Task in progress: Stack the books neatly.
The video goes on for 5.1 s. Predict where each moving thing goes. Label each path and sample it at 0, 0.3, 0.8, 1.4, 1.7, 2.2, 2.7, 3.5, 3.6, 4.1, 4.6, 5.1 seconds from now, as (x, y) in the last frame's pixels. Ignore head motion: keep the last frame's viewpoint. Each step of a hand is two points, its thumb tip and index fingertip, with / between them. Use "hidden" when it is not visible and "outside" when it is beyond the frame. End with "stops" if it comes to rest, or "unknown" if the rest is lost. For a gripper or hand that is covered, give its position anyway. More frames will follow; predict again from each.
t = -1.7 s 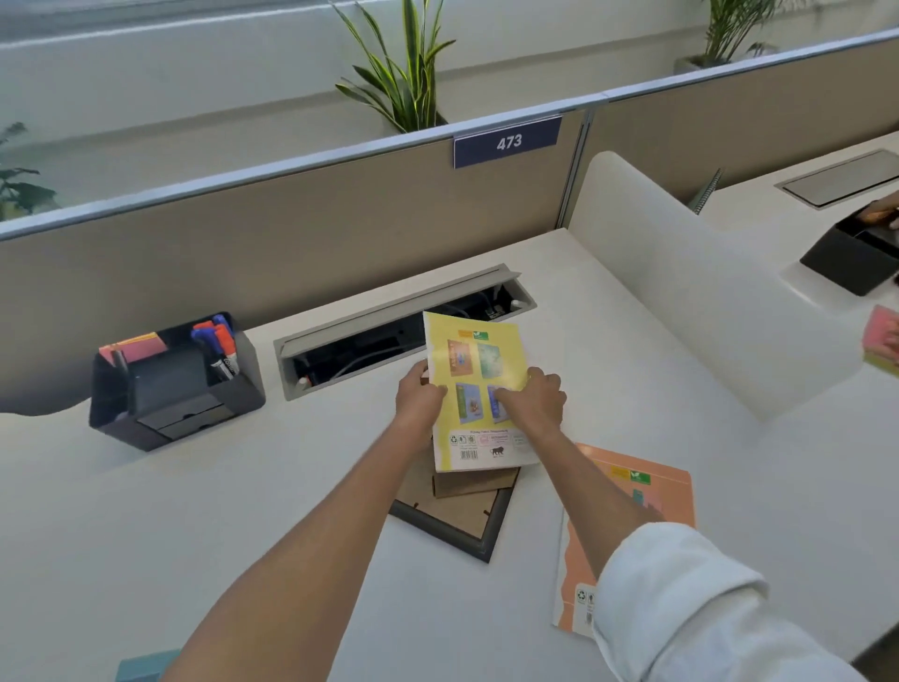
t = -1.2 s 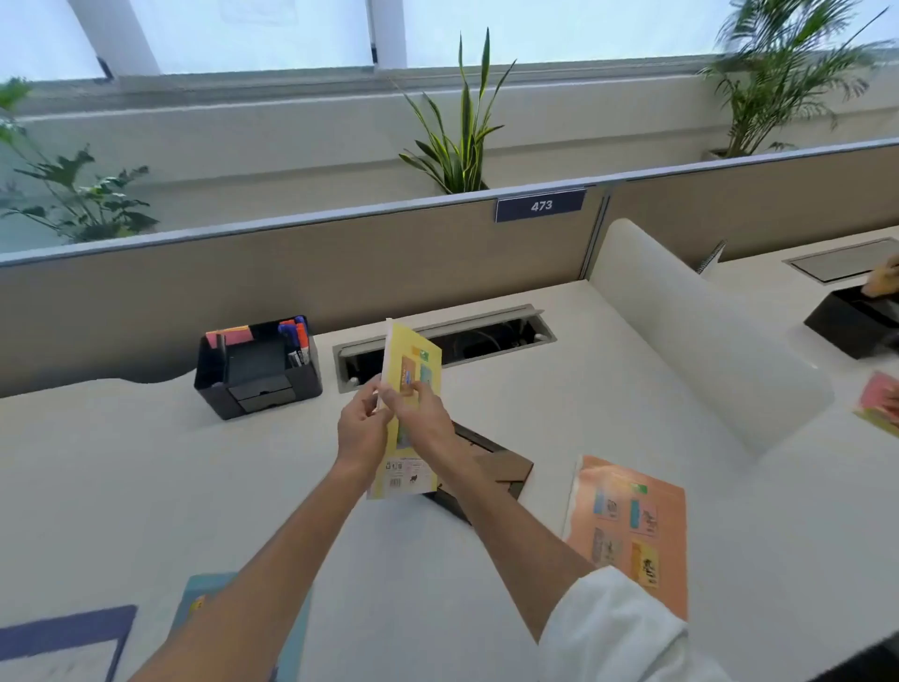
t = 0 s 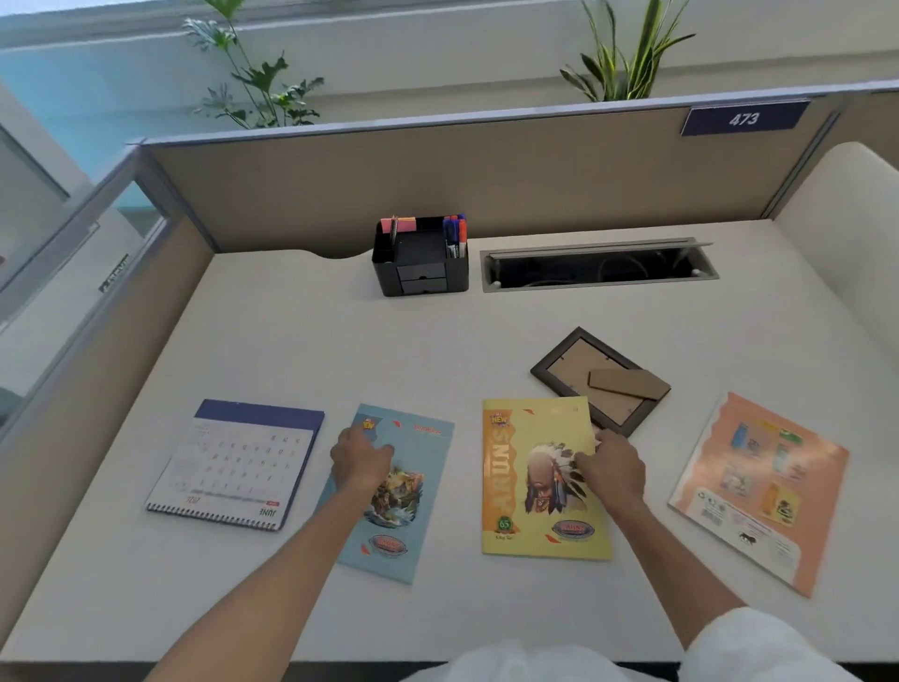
light blue book: (389, 491) (388, 489) (400, 468) (513, 447) (535, 469) (539, 480) (528, 477) stops
orange book: (760, 488) (760, 488) (760, 488) (760, 488) (760, 488) (760, 488) (751, 478) (741, 484) (735, 478) (673, 410) (580, 361) (568, 463)
left hand: (390, 447)/(372, 432) (386, 467)/(343, 455) (370, 440)/(371, 430) (468, 428)/(468, 427) (494, 440)/(482, 449) (500, 454)/(490, 462) (636, 436)/(636, 419) (724, 473)/(710, 467) (723, 472)/(714, 463) (659, 415)/(640, 391) (583, 364)/(577, 330) (495, 429)/(480, 421)
right hand: (581, 459)/(590, 446) (493, 467)/(503, 440) (444, 471)/(462, 460) (558, 448)/(555, 444) (582, 470)/(589, 476) (607, 490)/(607, 487) (778, 490)/(783, 480) (805, 516)/(833, 521) (798, 510)/(817, 510) (747, 439)/(742, 428) (590, 338)/(589, 351) (586, 435)/(585, 432)

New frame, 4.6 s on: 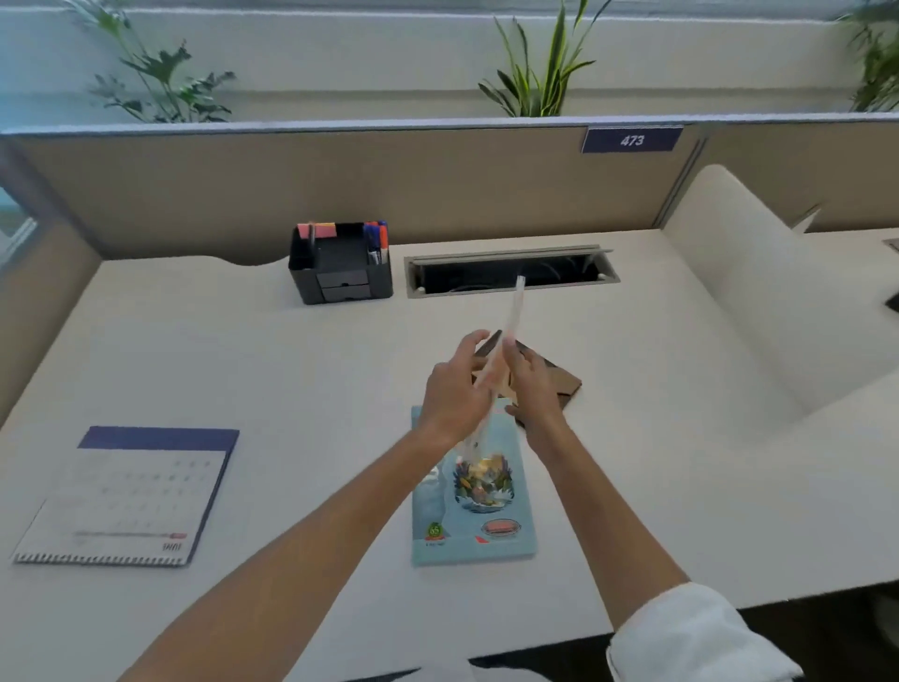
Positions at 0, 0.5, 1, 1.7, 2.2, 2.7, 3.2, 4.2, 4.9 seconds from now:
light blue book: (471, 482) (471, 482) (471, 482) (336, 370) hidden hidden hidden hidden hidden
orange book: (499, 363) (491, 462) (475, 482) (409, 385) (405, 394) (388, 376) (291, 363) (233, 328) (236, 327)
left hand: (497, 365)/(490, 333) (420, 434)/(406, 427) (425, 459)/(419, 449) (362, 362)/(360, 361) (362, 400)/(358, 390) (343, 381)/(342, 378) (245, 358)/(250, 362) (177, 322)/(188, 318) (186, 312)/(177, 312)
right hand: (503, 341)/(504, 353) (506, 433)/(505, 430) (498, 456)/(511, 447) (441, 370)/(438, 354) (430, 390)/(431, 367) (423, 379)/(418, 359) (321, 351)/(323, 343) (263, 317)/(266, 320) (299, 319)/(307, 310)

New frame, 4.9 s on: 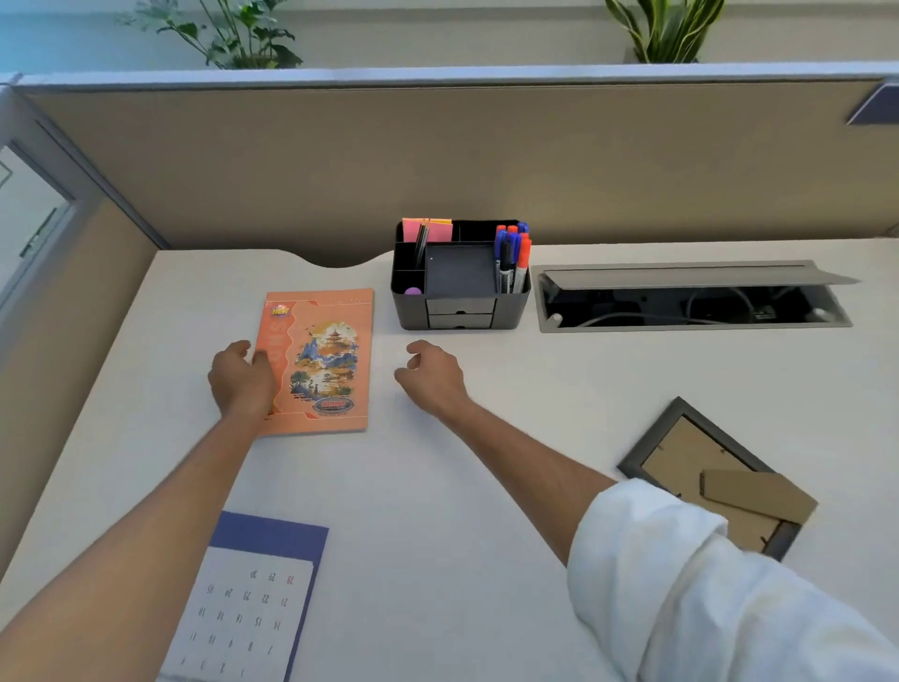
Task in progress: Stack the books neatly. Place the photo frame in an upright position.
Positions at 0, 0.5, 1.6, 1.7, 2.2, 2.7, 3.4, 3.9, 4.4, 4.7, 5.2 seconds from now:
dark brown photo frame: (714, 488) (700, 482) (673, 472) (669, 475) (682, 489) (656, 463) (686, 401) (729, 371) (700, 356) (678, 355) (664, 357)
left hand: (256, 351)/(244, 344) (392, 393)/(387, 376) (638, 484)/(648, 478) (637, 478)/(626, 457) (645, 497)/(650, 494) (646, 460)/(649, 469) (710, 422)/(728, 434) (769, 404)/(780, 397) (735, 361)/(746, 351) (697, 348)/(705, 338) (679, 338)/(690, 328)
right hand: (404, 373)/(410, 352) (703, 449)/(694, 420) (780, 510)/(746, 474) (776, 513)/(749, 480) (780, 519)/(759, 486) (759, 524)/(743, 481) (817, 464)/(782, 465) outside/(866, 436) (835, 446)/(810, 405) (788, 412)/(776, 385) (753, 396)/(739, 371)

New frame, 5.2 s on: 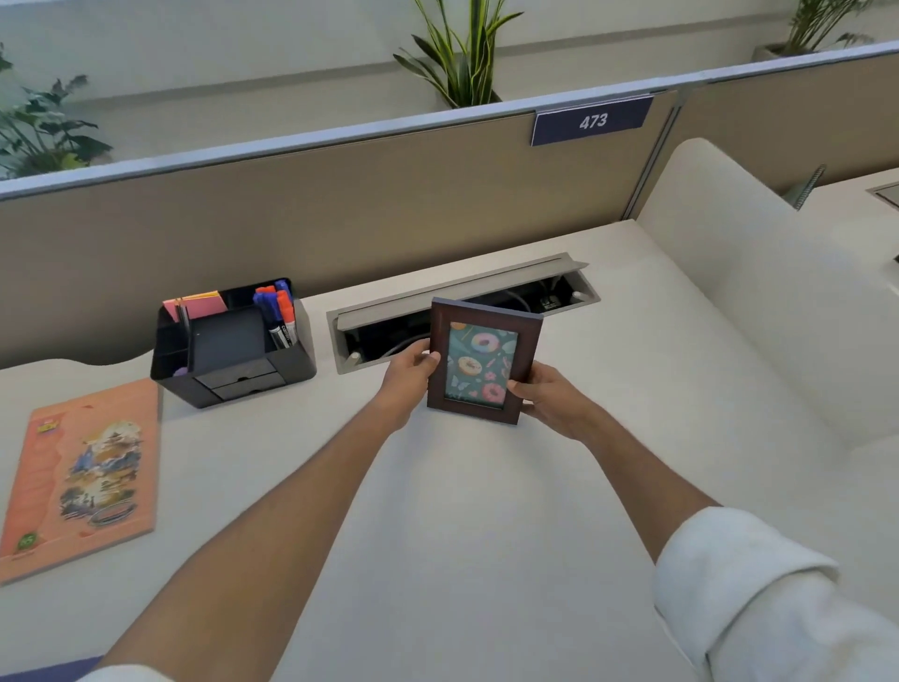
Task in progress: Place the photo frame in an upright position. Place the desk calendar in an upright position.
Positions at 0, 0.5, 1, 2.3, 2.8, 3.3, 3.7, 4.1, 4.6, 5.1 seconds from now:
white and blue spiral desk calendar: (49, 674) (49, 674) (49, 674) outside outside outside outside outside (195, 593) (395, 546)
left hand: (435, 353)/(445, 341) (437, 356)/(446, 346) (401, 379)/(403, 359) outside outside outside outside outside (64, 572)/(74, 538) (451, 513)/(470, 495)
right hand: (506, 387)/(495, 367) (504, 393)/(496, 367) (525, 403)/(521, 366) outside/(107, 663) outside/(71, 660) outside/(64, 675) outside (85, 661)/(119, 582) (279, 563)/(291, 531) (490, 551)/(475, 525)

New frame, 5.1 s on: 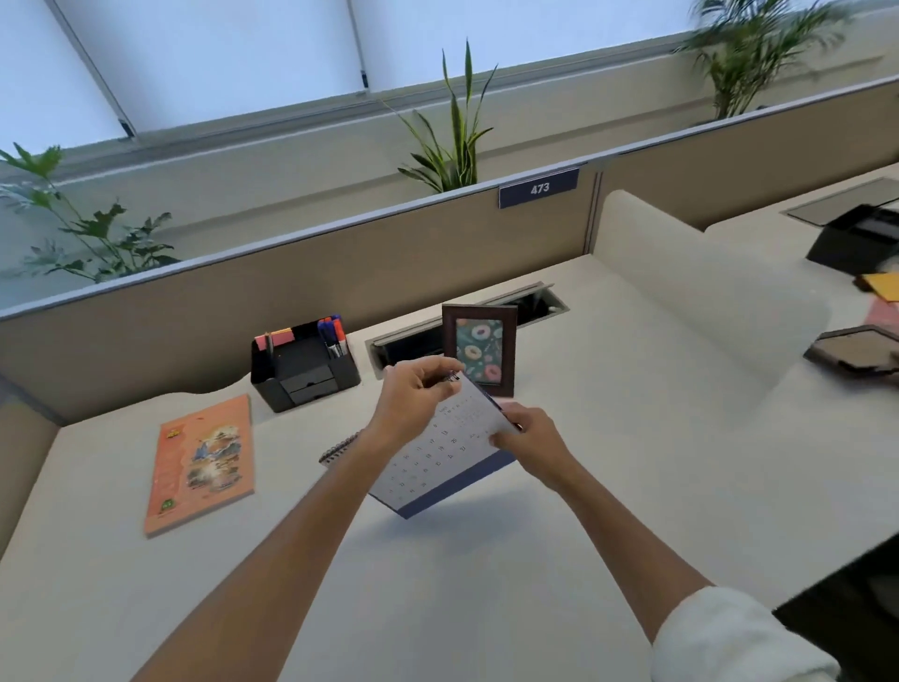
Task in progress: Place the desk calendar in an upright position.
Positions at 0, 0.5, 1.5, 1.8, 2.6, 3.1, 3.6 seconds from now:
white and blue spiral desk calendar: (428, 450) (581, 391) (611, 314) (600, 314) (602, 313) (608, 313) (605, 306)
left hand: (455, 380)/(465, 368) (488, 345)/(482, 354) (562, 252)/(553, 269) (550, 256)/(545, 267) (554, 253)/(548, 270) stops
right hand: (490, 436)/(478, 423) (636, 414)/(633, 396) (639, 348)/(656, 338) (632, 347)/(649, 338) (627, 365)/(638, 357) (636, 356)/(640, 340) (652, 322)/(641, 323)

